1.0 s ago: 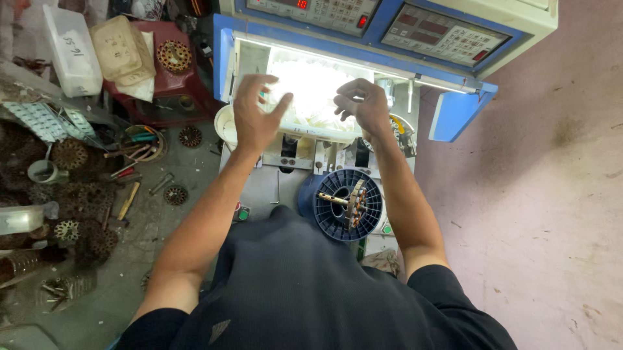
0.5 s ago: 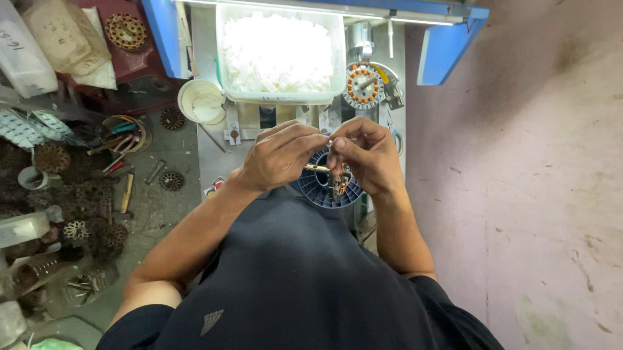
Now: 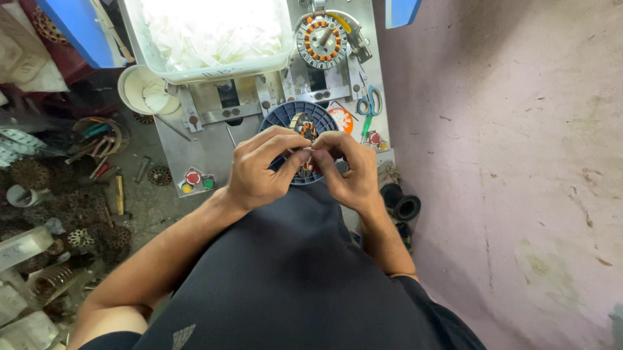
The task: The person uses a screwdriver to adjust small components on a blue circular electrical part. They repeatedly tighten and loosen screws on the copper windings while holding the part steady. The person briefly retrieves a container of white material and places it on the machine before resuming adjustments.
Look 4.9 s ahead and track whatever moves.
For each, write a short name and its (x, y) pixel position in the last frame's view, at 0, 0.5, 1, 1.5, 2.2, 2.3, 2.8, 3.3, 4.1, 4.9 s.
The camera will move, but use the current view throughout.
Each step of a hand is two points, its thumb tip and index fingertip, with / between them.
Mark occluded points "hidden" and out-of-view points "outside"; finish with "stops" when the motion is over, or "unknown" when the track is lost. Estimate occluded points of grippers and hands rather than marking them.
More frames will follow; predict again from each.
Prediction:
copper-wound stator with metal shaft: (305, 134) (305, 134) (305, 134) (307, 139) stops
small white insulation piece: (311, 148) (315, 157) (304, 168) (306, 145) (302, 142) (302, 142) (300, 140) (301, 143) hidden hidden
left hand: (305, 152)/(304, 142) (308, 163)/(311, 150) (298, 173)/(296, 166) (294, 153)/(286, 139) (293, 150)/(288, 135) (293, 149)/(291, 138) (295, 150)/(293, 139) (288, 145)/(292, 138) (283, 143)/(289, 139) (291, 158)/(287, 141)
right hand: (314, 151)/(317, 145) (319, 157)/(321, 149) (305, 175)/(308, 164) (307, 151)/(308, 138) (299, 142)/(297, 135) (299, 141)/(297, 136) (299, 141)/(299, 134) (307, 146)/(308, 137) (304, 146)/(304, 142) (294, 166)/(298, 142)

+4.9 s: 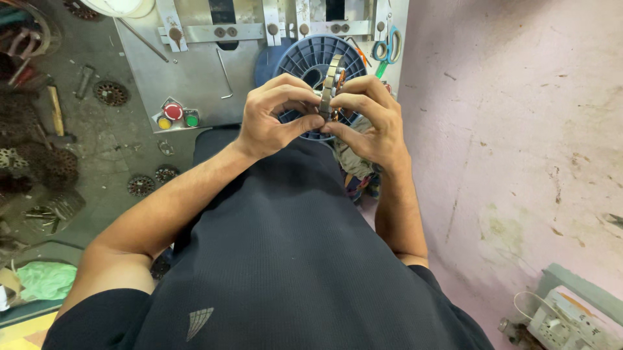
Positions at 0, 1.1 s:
copper-wound stator with metal shaft: (331, 90) (348, 104)
left hand: (321, 121)/(320, 99) (317, 107)/(319, 100)
right hand: (322, 129)/(333, 101) (337, 118)/(343, 111)

